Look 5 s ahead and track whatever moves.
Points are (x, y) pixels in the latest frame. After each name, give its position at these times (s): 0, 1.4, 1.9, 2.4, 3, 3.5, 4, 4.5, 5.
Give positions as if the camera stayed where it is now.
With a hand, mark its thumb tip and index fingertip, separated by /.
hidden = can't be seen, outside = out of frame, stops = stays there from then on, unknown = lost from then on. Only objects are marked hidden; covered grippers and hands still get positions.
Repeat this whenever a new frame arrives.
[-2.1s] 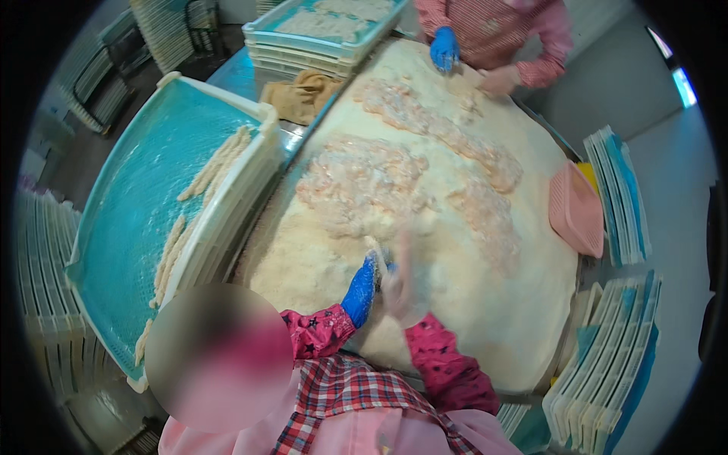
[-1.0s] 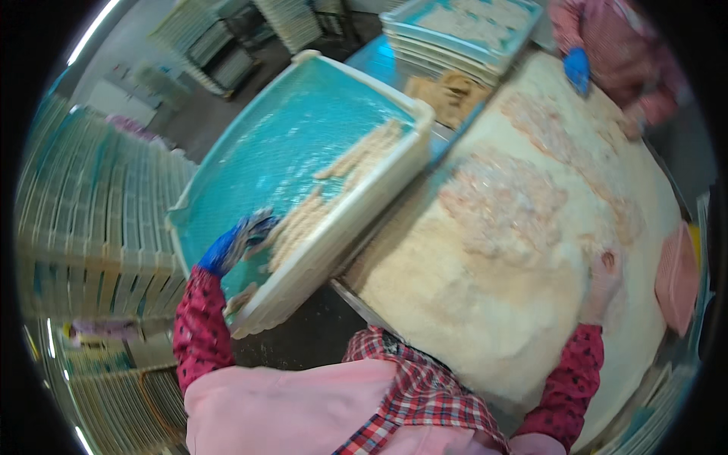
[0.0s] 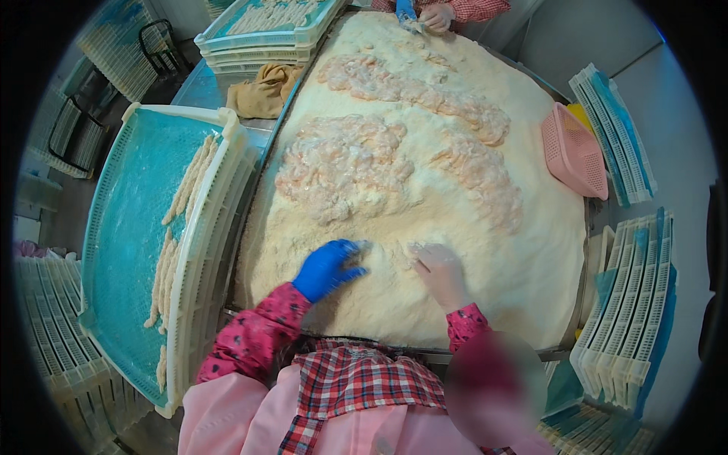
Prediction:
flour-coated chicken strip: (384, 250) (320, 264) (349, 250) (352, 278) (352, 235) (386, 250) (389, 252) (393, 259) (386, 266)
left hand: (357, 270)/(361, 242) (294, 243)/(320, 232) (357, 266)/(361, 251) (348, 256)/(363, 247) (357, 252)/(361, 222) (389, 272)/(392, 218) (388, 265)/(394, 216) (397, 263)/(402, 242) (395, 324)/(402, 244)
right hand: (419, 262)/(420, 246) (346, 281)/(349, 265) (455, 249)/(458, 232) (414, 245)/(413, 233) (345, 300)/(352, 253) (379, 316)/(399, 233) (371, 296)/(409, 228) (437, 294)/(463, 233) (368, 337)/(377, 277)

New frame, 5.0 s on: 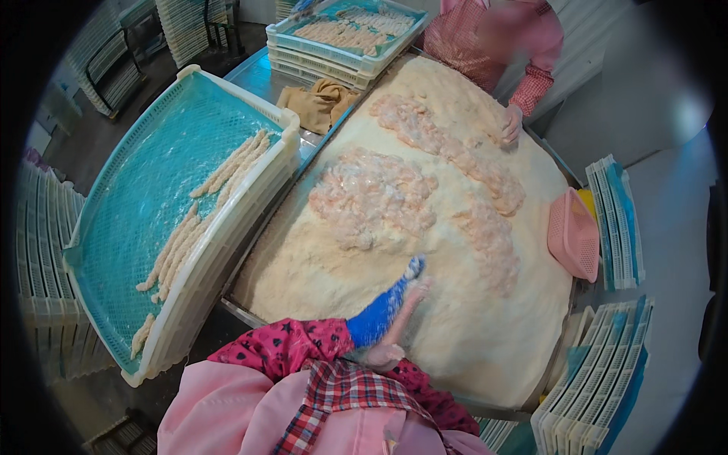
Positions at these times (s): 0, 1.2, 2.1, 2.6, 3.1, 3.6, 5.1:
flour-coated chicken strip: (403, 298) (137, 330) stops
flour-coated chicken strip: hidden (365, 215) (373, 282) (385, 297) (368, 280) (313, 321) (178, 242)
left hand: (401, 350)/(420, 282) (116, 304)/(139, 298) (350, 286)/(353, 274) (366, 308)/(374, 294) (368, 278)/(376, 275) (311, 298)/(327, 297) (169, 257)/(166, 225)
right hand: (368, 358)/(392, 306) (373, 218)/(371, 210) (389, 295)/(403, 275) (398, 305)/(400, 279) (414, 282)/(423, 262) (369, 278)/(379, 272) (434, 289)/(434, 266)

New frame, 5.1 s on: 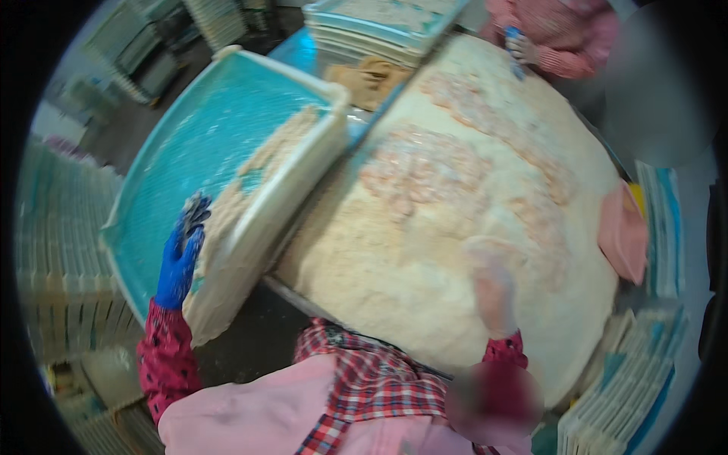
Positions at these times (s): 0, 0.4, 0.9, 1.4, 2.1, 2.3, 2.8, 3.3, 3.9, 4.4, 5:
flour-coated chicken strip: (216, 222) (200, 223) stops
long flour-coated chicken strip: (491, 246) (456, 259) (440, 270) (426, 288) (252, 186) (141, 163) (209, 199) stops
flour-coated chicken strip: hidden hidden hidden hidden hidden (415, 213) (453, 211) (410, 280) (413, 270) (382, 219) (408, 252)
left hand: (205, 237)/(202, 205) (426, 282)/(451, 253) (400, 276)/(414, 255) (425, 290)/(429, 262) (224, 180)/(246, 157) (160, 176)/(171, 165) (174, 207)/(191, 200) (356, 283)/(358, 249) (408, 275)/(410, 261) (390, 239)/(394, 226) (400, 256)/(408, 243)
right hand: (483, 277)/(485, 253) (455, 288)/(470, 261) (477, 289)/(490, 271) (421, 288)/(439, 248) (414, 218)/(412, 206) (413, 218)/(413, 207) (442, 220)/(447, 211) (431, 283)/(433, 268) (489, 283)/(495, 264) (496, 300)/(501, 289) (455, 276)/(459, 261)

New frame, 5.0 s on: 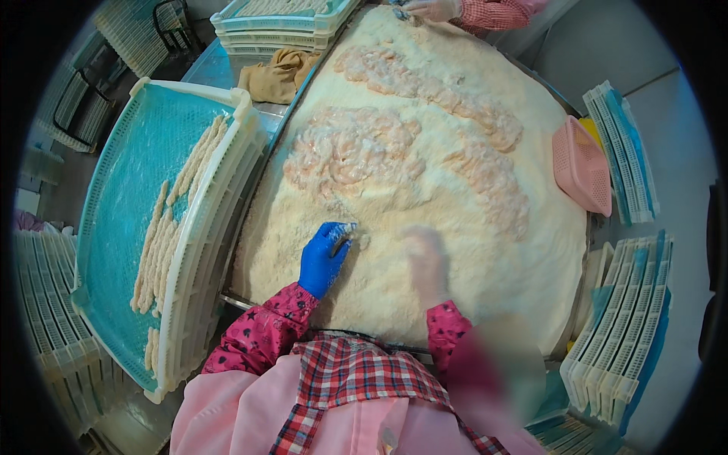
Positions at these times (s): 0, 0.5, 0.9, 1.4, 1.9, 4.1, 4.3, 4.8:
flour-coated chicken strip: (353, 234) (405, 230) (387, 246) (311, 216) (341, 223) (135, 229) (140, 235) (143, 244)
flour-coated chicken strip: hidden hidden hidden (368, 204) (394, 213) (405, 241) (404, 235) (401, 223)
left hand: (346, 240)/(350, 225) (400, 238)/(406, 228) (385, 257)/(391, 246) (322, 229)/(318, 216) (343, 236)/(343, 221) (114, 220)/(125, 194) (118, 228)/(131, 219) (118, 277)/(125, 262)
right hand: (408, 247)/(408, 231) (424, 262)/(427, 241) (439, 259)/(444, 249) (374, 219)/(372, 207) (419, 231)/(421, 220) (412, 246)/(413, 224) (374, 233)/(374, 208) (396, 240)/(390, 217)

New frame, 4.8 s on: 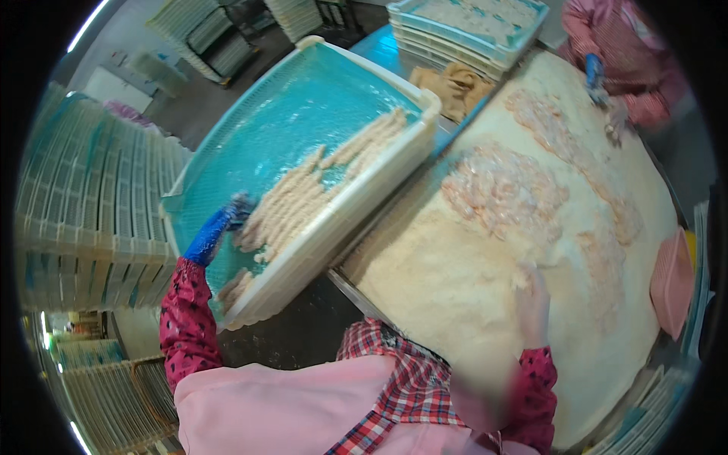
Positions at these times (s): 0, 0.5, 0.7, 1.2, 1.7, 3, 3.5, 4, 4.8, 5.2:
flour-coated chicken strip: (522, 276) (528, 298) (543, 300) (497, 255) (472, 278) (477, 306) (424, 179) (350, 137) (362, 121) (362, 121)
flour-coated chicken strip: hidden hidden hidden hidden hidden hidden (501, 183) (498, 182) (475, 267) (475, 257)
left hand: (233, 206)/(245, 196) (461, 308)/(485, 294) (515, 302)/(535, 295) (485, 246)/(490, 236) (462, 276)/(473, 266) (476, 294)/(483, 273) (407, 153)/(433, 151) (349, 103)/(360, 100) (469, 273)/(479, 255) (478, 257)/(485, 253)
right hand: (512, 290)/(515, 267) (543, 318)/(550, 302) (546, 312)/(554, 298) (514, 292)/(519, 272) (528, 301)/(537, 283) (484, 290)/(505, 253) (501, 192)/(505, 181) (497, 191)/(501, 180) (501, 311)/(505, 295) (561, 300)/(574, 288)

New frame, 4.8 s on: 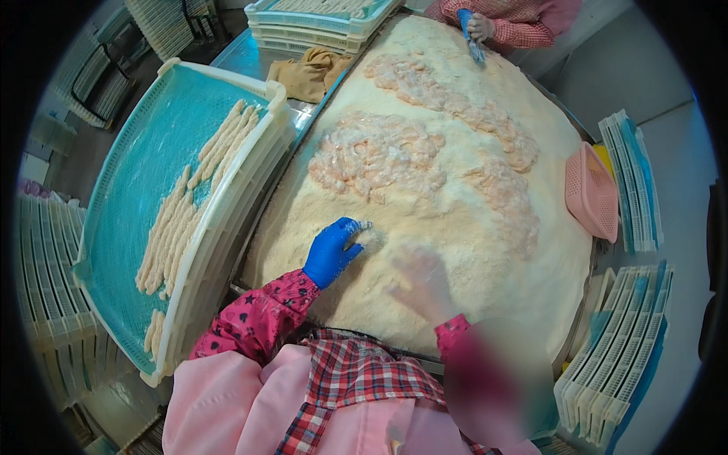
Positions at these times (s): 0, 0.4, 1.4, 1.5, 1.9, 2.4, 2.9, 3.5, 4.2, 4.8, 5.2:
flour-coated chicken strip: (367, 238) (364, 229) (378, 274) (384, 267) (349, 243) (201, 138) (213, 125) stops
flour-coated chicken strip: hidden hidden hidden hidden hidden (369, 154) (377, 271) (389, 269) (410, 257) (366, 242) (395, 267)
left hand: (362, 246)/(366, 225) (363, 228)/(372, 222) (381, 247)/(395, 243) (381, 246)/(397, 247) (337, 225)/(366, 215) (196, 109)/(206, 110) (283, 203)/(280, 173) (369, 271)/(381, 258) (394, 269)/(403, 252) (340, 235)/(362, 227) (374, 250)/(388, 236)
right hand: (408, 272)/(406, 255) (468, 244)/(478, 228) (379, 257)/(377, 217) (385, 250)/(386, 213) (355, 223)/(361, 184) (375, 158)/(374, 153) (409, 262)/(406, 240) (415, 254)/(422, 236) (449, 259)/(448, 247) (363, 273)/(368, 246) (379, 262)/(384, 226)

